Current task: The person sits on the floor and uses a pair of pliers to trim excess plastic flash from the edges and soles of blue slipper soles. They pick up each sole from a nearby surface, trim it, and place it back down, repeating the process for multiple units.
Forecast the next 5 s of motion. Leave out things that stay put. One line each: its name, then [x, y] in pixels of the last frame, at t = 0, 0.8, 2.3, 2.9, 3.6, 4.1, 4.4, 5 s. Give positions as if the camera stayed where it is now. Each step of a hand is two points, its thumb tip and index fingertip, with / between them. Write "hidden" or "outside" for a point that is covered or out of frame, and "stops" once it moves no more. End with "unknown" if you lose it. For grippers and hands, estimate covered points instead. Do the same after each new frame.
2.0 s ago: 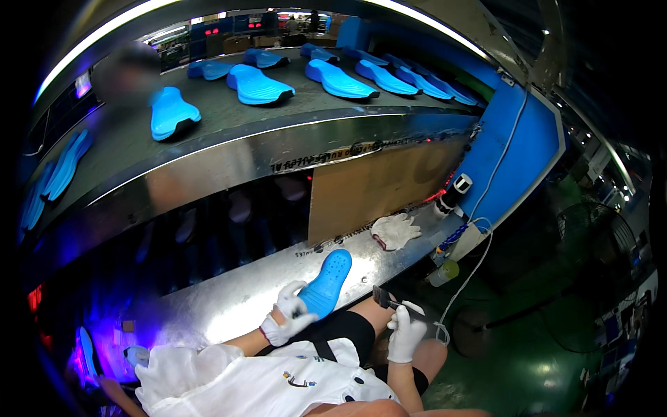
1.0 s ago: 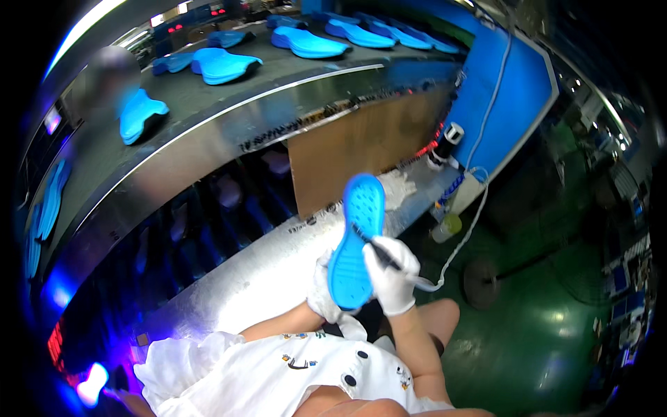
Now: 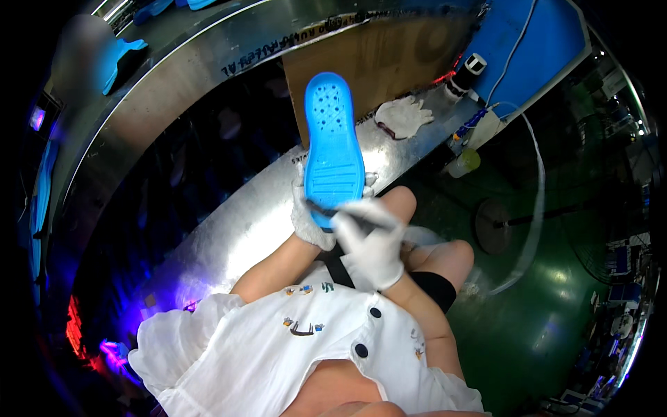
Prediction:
black brush with feed tube: [349, 220] [336, 227] [373, 241] [397, 204] [388, 214] [373, 208] [371, 206] [371, 181]
blue slipper sole: [333, 148] [338, 152] [366, 173] [365, 154] [199, 69] [111, 44] stops
blue slipper sole: hidden hidden hidden hidden [53, 164] [55, 151] [51, 133] outside
left hand: [295, 160]/[358, 157] [305, 162]/[356, 159] [322, 164]/[335, 155] [317, 142]/[367, 155] unknown
right hand: [338, 217]/[346, 206] [330, 220]/[332, 211] [373, 244]/[362, 231] [374, 205]/[378, 193] [366, 218]/[372, 200] [355, 213]/[359, 197] [358, 211]/[362, 195] [357, 183]/[361, 170]

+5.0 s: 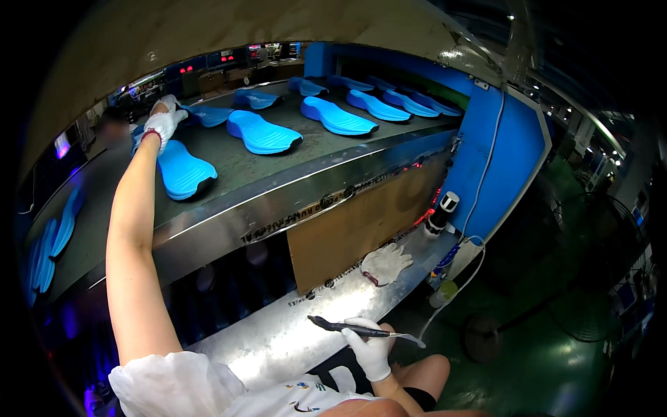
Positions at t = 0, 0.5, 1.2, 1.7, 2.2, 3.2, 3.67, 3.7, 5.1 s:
black brush with feed tube: [354, 329] [387, 320] [364, 298] [368, 315] [352, 335] [331, 365] [340, 360] [337, 365] [360, 370]
blue slipper sole: [177, 107] [225, 97] [337, 309] [354, 320] [338, 310] [343, 305] [361, 329] [361, 330] [348, 311]
left hand: [182, 111]/[174, 105] [200, 135]/[198, 112] [309, 317]/[321, 315] [322, 316]/[355, 322] [307, 309]/[350, 314] [309, 294]/[350, 307] [344, 303]/[354, 312] [343, 303]/[352, 311] [322, 284]/[336, 290]
right hand: [343, 331]/[346, 321] [384, 321]/[387, 313] [358, 298]/[362, 301] [354, 321]/[357, 317] [349, 331]/[351, 328] [332, 364]/[331, 359] [333, 367]/[333, 358] [333, 371]/[331, 363] [363, 372]/[358, 362]

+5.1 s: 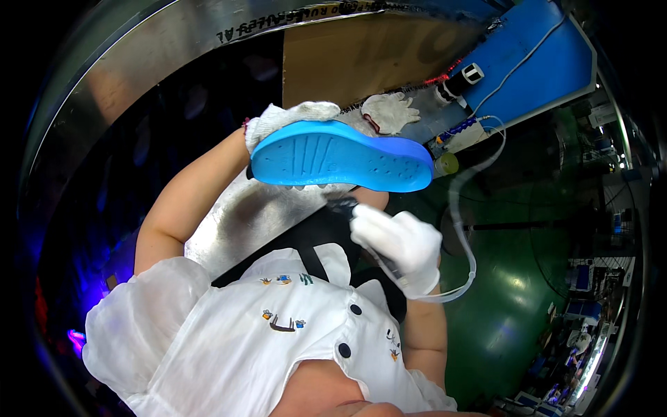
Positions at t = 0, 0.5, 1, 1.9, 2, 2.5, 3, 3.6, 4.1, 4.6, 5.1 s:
black brush with feed tube: [367, 231] [345, 211] [381, 214] [363, 192] [369, 191] [403, 194] [348, 146] [376, 172] [319, 216] [328, 216] [340, 222]
blue slipper sole: [342, 157] [342, 129] hidden hidden hidden hidden hidden hidden hidden hidden hidden
blue slipper sole: hidden hidden hidden hidden hidden [265, 117] [325, 148] [337, 146] [331, 133] [348, 146] [365, 183]
left hand: [326, 110]/[338, 124] [292, 106]/[357, 127] [134, 43]/outside unknown
right hand: [368, 235]/[367, 220] [337, 202]/[343, 188] [368, 216]/[379, 202] [354, 198]/[360, 184] [362, 197]/[367, 183] [399, 194]/[404, 185] [339, 149]/[345, 151] [354, 169]/[360, 160] [319, 205]/[325, 196] [328, 221]/[325, 213] [333, 228]/[333, 215]

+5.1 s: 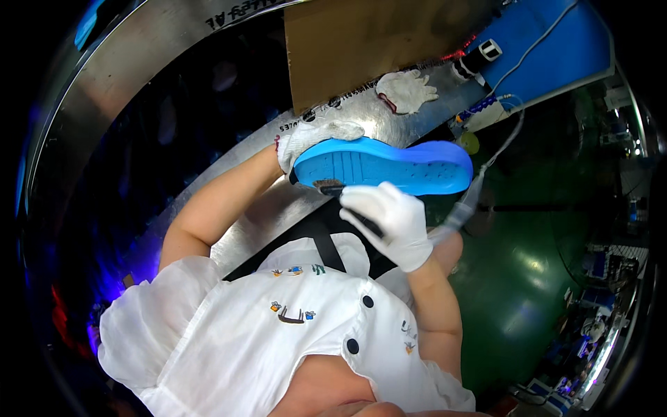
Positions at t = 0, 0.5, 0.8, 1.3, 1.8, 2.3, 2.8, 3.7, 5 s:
black brush with feed tube: [356, 213] [385, 210] [390, 211] [416, 211] [435, 210] [398, 190] [410, 181] [367, 188] [370, 189]
blue slipper sole: [381, 167] [378, 154] [368, 145] [369, 126] [275, 87] hidden hidden hidden hidden
blue slipper sole: hidden hidden hidden hidden hidden hidden [76, 117] [341, 148] [341, 117]
left hand: [351, 131]/[359, 143] [348, 130]/[360, 127] [334, 111]/[349, 121] [317, 94]/[351, 119] [174, 101]/[298, 82] unknown
right hand: [349, 220]/[348, 207] [373, 217]/[373, 204] [387, 216]/[385, 200] [400, 205]/[406, 192] [425, 222]/[437, 194] [387, 195]/[395, 176] [400, 180]/[405, 168] [348, 179]/[355, 172] [347, 189]/[354, 183]

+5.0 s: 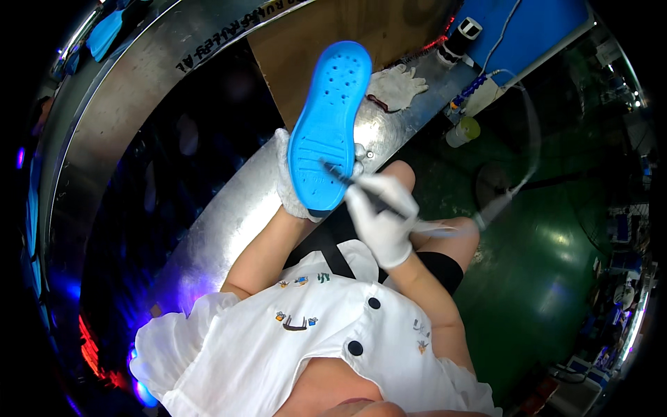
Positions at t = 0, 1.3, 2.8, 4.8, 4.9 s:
black brush with feed tube: [367, 194] [364, 212] [373, 232] [311, 98] [306, 100]
blue slipper sole: [328, 127] [347, 158] [319, 122] hidden hidden
left hand: [274, 130]/[344, 125] [326, 112]/[344, 107] [234, 113]/[322, 104] [334, 121]/[329, 105] [330, 121]/[325, 105]
right hand: [344, 197]/[350, 190] [364, 229]/[349, 213] [351, 231]/[351, 215] [322, 188]/[307, 196] [318, 195]/[304, 201]

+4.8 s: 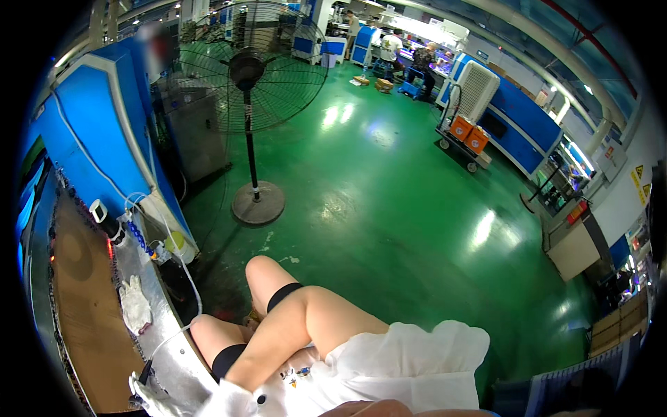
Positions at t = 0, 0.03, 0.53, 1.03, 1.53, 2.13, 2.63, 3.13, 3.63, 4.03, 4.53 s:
black brush with feed tube: [142, 379] [143, 383] [165, 391] [169, 388] [172, 391] [205, 397] [180, 360] [183, 365] [181, 346] [180, 332] [200, 376]
left hand: [159, 369]/[148, 366] [159, 371]/[148, 368] [163, 377]/[158, 375] [170, 386]/[166, 384] [166, 394]/[164, 390] [197, 386]/[184, 380] outside unknown
right hand: outside outside outside outside outside [191, 365]/[194, 384] [177, 353]/[174, 355] [180, 360]/[173, 358] [181, 349]/[173, 343] [178, 330]/[176, 326] [195, 383]/[189, 377]

